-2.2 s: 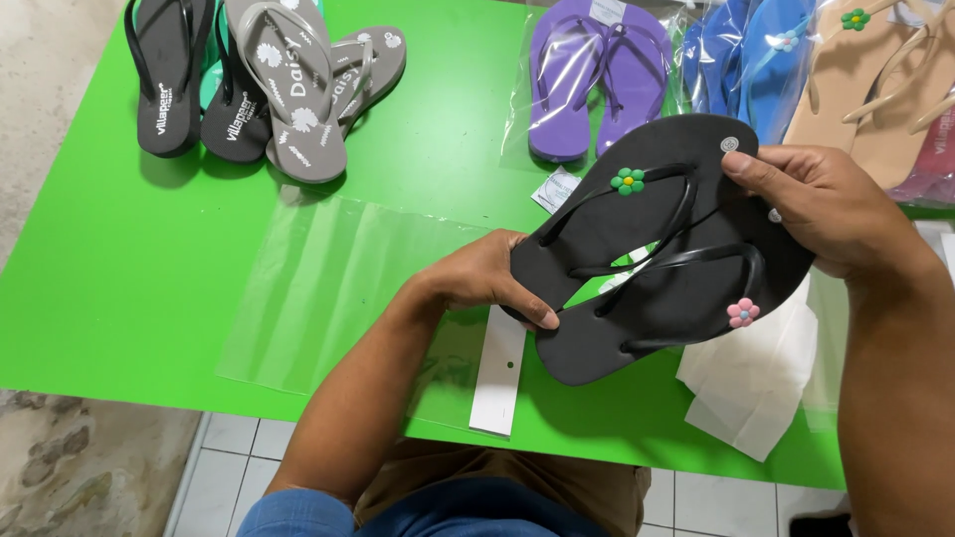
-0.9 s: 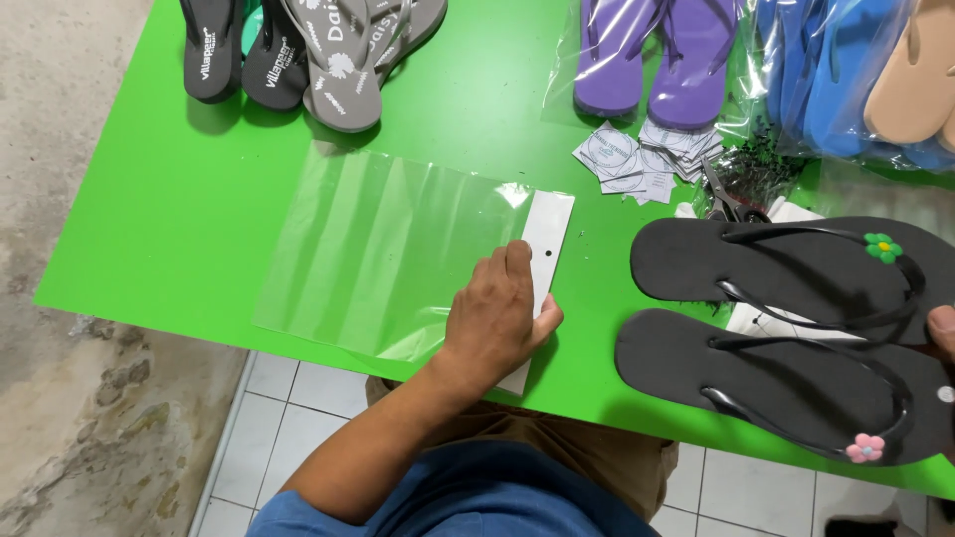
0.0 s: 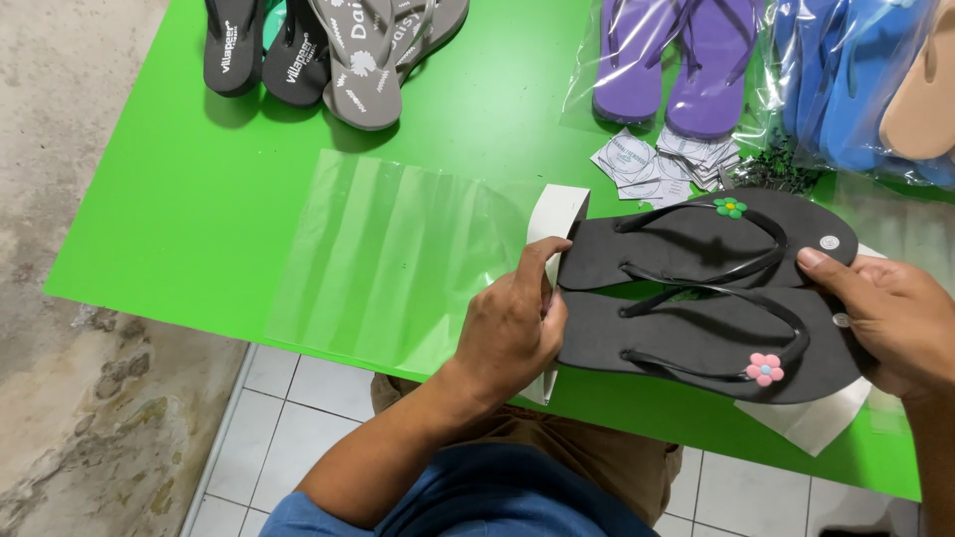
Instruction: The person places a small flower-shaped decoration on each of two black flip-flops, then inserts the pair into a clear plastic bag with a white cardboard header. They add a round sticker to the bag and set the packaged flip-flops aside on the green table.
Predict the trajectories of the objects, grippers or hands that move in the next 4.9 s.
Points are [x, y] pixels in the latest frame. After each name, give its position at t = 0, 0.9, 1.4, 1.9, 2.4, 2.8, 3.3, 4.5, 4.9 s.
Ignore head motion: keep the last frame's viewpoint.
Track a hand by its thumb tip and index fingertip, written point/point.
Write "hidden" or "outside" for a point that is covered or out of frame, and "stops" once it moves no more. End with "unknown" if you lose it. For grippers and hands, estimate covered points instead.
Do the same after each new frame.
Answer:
pair of black flip-flops with flower decorations: [704, 295] [639, 291] [590, 290] [571, 285] [553, 275] [529, 284] [531, 277] [547, 258] [556, 247]
clear plastic bag with white header: [430, 272] [452, 236] [445, 247] [452, 248] [440, 246] [438, 261] [436, 242] [481, 228] [485, 215]
left hand: [547, 298]/[564, 249] [548, 316]/[543, 245] [552, 331]/[539, 258] [561, 298]/[581, 237] [554, 308]/[555, 251] [573, 322]/[587, 267] [541, 314]/[544, 256] [551, 343]/[586, 290] [552, 320]/[580, 256]
right hand: [805, 255]/[789, 273] [734, 274]/[715, 266] [668, 302]/[675, 260] [641, 291]/[635, 289] [631, 289]/[603, 289] [615, 287]/[591, 314] [617, 286]/[589, 312] [636, 268]/[613, 266] [638, 271]/[629, 246]

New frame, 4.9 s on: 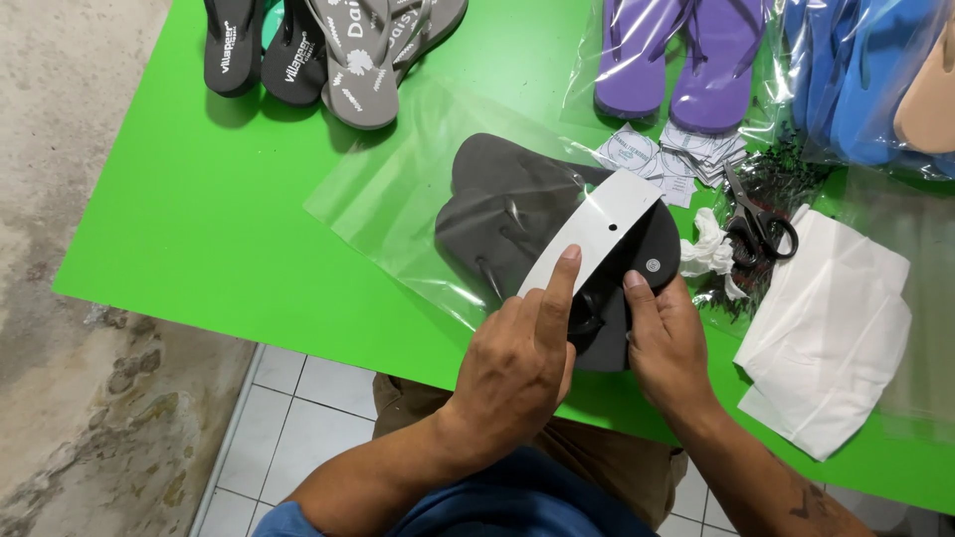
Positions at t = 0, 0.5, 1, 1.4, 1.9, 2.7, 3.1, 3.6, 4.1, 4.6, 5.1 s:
pair of black flip-flops with flower decorations: [552, 248] [541, 243] [518, 250] [514, 261] [529, 278] [538, 279] [542, 277] [555, 280] [548, 280] [549, 269] [559, 238]
clear plastic bag with white header: [477, 216] [471, 220] [458, 230] [450, 234] [440, 248] [452, 239] [465, 230] [476, 232] [472, 231] [472, 211] [504, 176]
left hand: [546, 323]/[571, 259] [570, 280]/[579, 213] [594, 253]/[624, 207] [574, 210]/[593, 152] [560, 227]/[579, 147] [581, 251]/[586, 184] [590, 211]/[635, 168] [610, 217]/[610, 230] [624, 217]/[609, 235] [582, 322]/[563, 249] [520, 334]/[523, 266]
right hand: [634, 273]/[627, 247] [622, 279]/[621, 252] [612, 317]/[602, 294] [599, 317]/[601, 310] [619, 275]/[624, 317] [628, 290]/[615, 267] [619, 312]/[636, 310] [625, 290]/[633, 306] [628, 275]/[618, 304] [655, 284]/[632, 283] [596, 302]/[612, 268]

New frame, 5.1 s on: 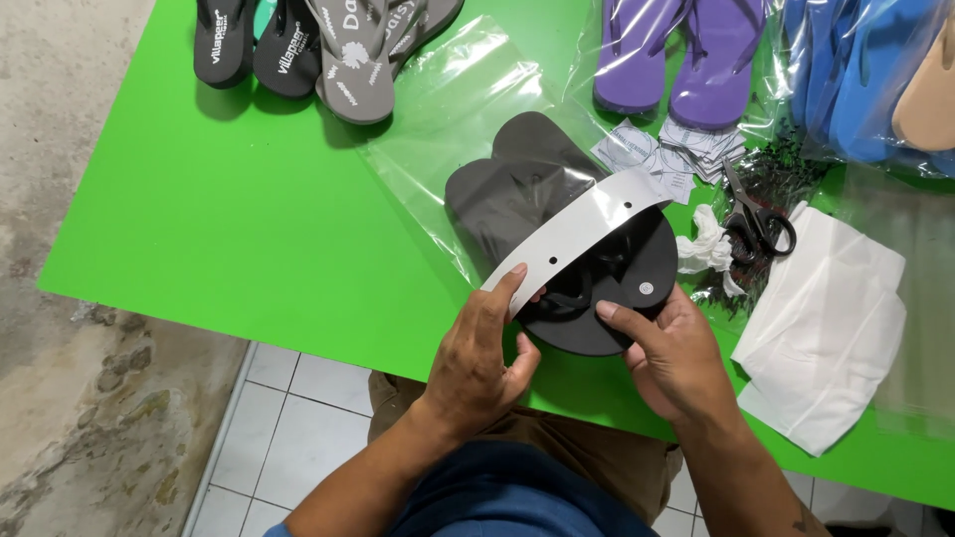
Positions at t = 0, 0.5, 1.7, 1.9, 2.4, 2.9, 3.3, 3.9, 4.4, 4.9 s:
pair of black flip-flops with flower decorations: [561, 234] [560, 227] [563, 251] [563, 248] [546, 241] [519, 236] [519, 228] [533, 224] [537, 230] [504, 242]
clear plastic bag with white header: [507, 172] [514, 160] [512, 172] [501, 183] [483, 197] [484, 220] [483, 216] [495, 207] [499, 217] [500, 239]
left hand: [522, 332]/[526, 264] [507, 308]/[509, 246] [515, 329]/[504, 277] [523, 339]/[519, 292] [523, 345]/[526, 303] [562, 373]/[569, 324] [616, 266]/[645, 204] [613, 265]/[627, 191] [650, 263]/[659, 215] [644, 279]/[680, 230]
right hand: [599, 299]/[614, 265] [597, 295]/[613, 264] [637, 346]/[674, 333] [645, 335]/[681, 344] [629, 326]/[656, 321] [582, 323]/[576, 308] [633, 305]/[634, 300] [632, 285]/[667, 288] [649, 267]/[676, 265] [599, 242]/[625, 220]

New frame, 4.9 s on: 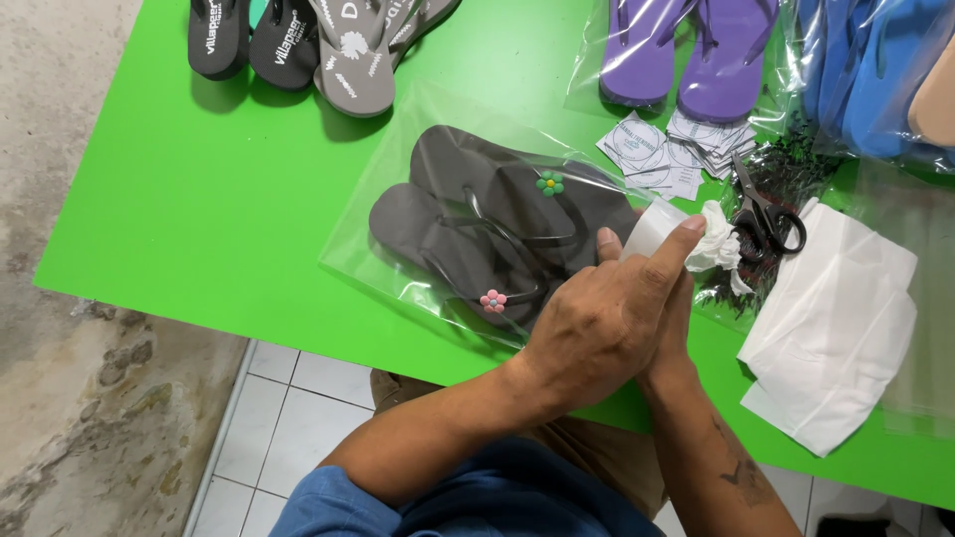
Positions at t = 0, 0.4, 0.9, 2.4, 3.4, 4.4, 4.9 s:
pair of black flip-flops with flower decorations: [507, 239] [496, 238] [498, 239] [466, 236] [473, 243] [466, 240] [471, 278]
clear plastic bag with white header: [504, 239] [497, 241] [497, 243] [496, 247] [500, 251] [499, 251] [496, 281]
left hand: [652, 280]/[691, 231] [644, 256]/[685, 207] [450, 208]/[418, 163] [365, 206]/[331, 179] [395, 235]/[402, 176] [364, 196]/[345, 151] [368, 152]/[363, 160]
right hand: [604, 239]/[631, 216] [620, 257]/[628, 205] [570, 254]/[626, 213] [559, 286]/[562, 261] [538, 328]/[581, 223] [649, 268]/[624, 267] [672, 205]/[610, 238]

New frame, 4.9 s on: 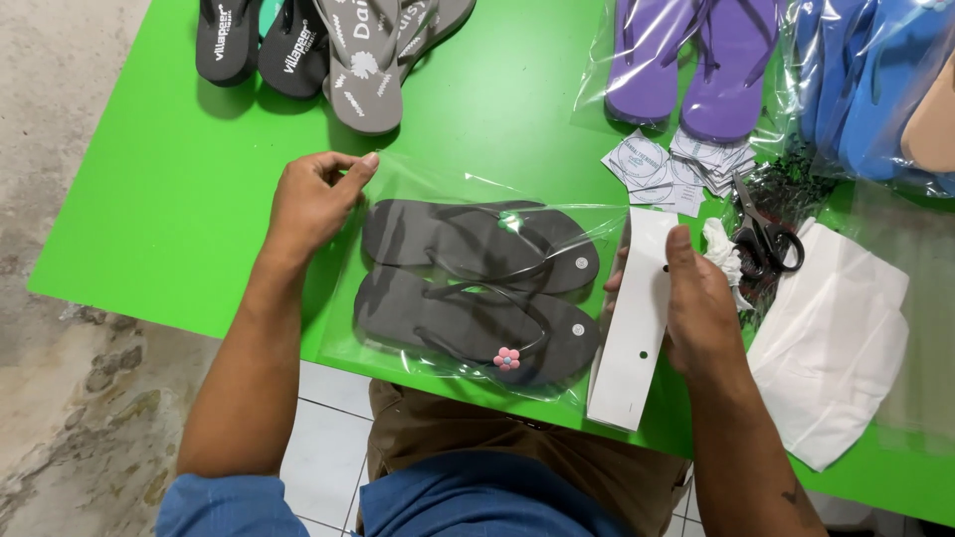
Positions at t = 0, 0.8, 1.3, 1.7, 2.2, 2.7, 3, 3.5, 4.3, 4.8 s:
clear plastic bag with white header: [500, 292] [473, 272] [482, 281] stops
small paper label with round logo: [634, 160] [634, 160] [634, 160] [629, 164] [622, 168] [745, 178] [740, 201] [734, 215] [731, 213] [695, 246]
left hand: [376, 161]/[369, 169] [342, 144]/[331, 151] [561, 115]/[552, 108] [643, 152]/[657, 147] [621, 164]/[611, 146] [715, 179]/[709, 173] [719, 197]/[718, 200] [711, 238]/[702, 227] [685, 188]/[668, 190] [284, 268]/[284, 281]
right hand: [679, 222]/[616, 253] [645, 247]/[653, 297] [725, 200]/[714, 236] [771, 194]/[759, 237] [759, 199]/[749, 237] [742, 198]/[811, 171] [778, 194]/[735, 231] [725, 214]/[748, 192] [753, 200]/[748, 227] [710, 235]/[722, 265]

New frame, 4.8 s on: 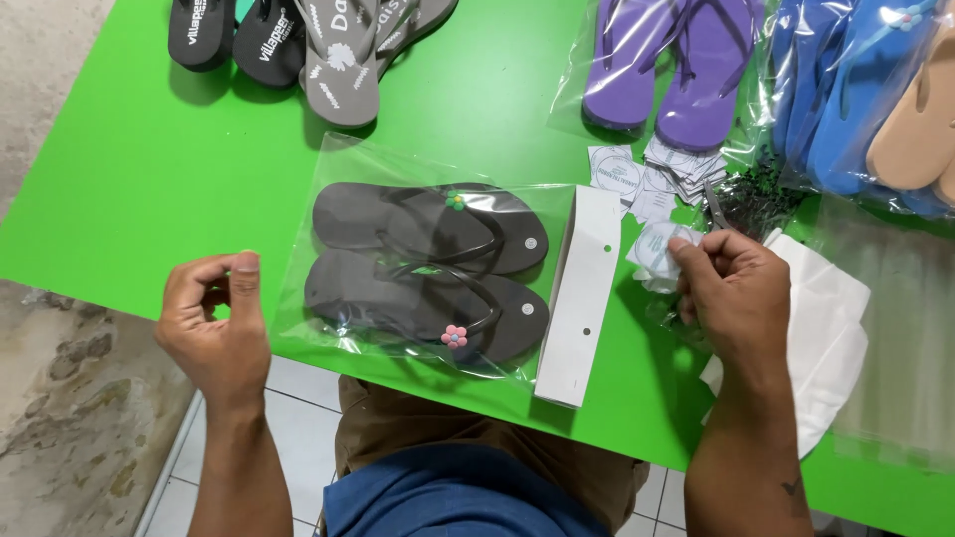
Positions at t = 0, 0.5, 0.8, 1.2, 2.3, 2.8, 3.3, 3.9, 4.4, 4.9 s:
pair of black flip-flops with flower decorations: [427, 273] [427, 273] [427, 273] [427, 273] [427, 273] [464, 291] [515, 293] [519, 295] [517, 273] [526, 286]
clear plastic bag with white header: [445, 268] [453, 269] [454, 267] [455, 267] [459, 275] [488, 261] [520, 268] [524, 267] [521, 251] [528, 260]
small paper label with round logo: [660, 249] [548, 271] [556, 252] [516, 270] [524, 267] [525, 203] [534, 198] [540, 200] [532, 181] [535, 193]
left hand: [245, 255]/[245, 269] [289, 252]/[277, 259] [288, 251]/[279, 259] [292, 252]/[282, 257] [593, 197]/[569, 206] [508, 98]/[486, 112] [524, 139]/[510, 141] [487, 112]/[480, 130] [484, 105]/[485, 121] [500, 132]/[495, 137]
right hand: [676, 239]/[686, 269] [580, 281]/[582, 293] [595, 251]/[596, 270] [555, 258]/[556, 271] [592, 251]/[606, 259] [623, 223]/[634, 218] [617, 170]/[633, 169] [663, 183]/[647, 182] [641, 176]/[637, 181] [663, 170]/[646, 180]

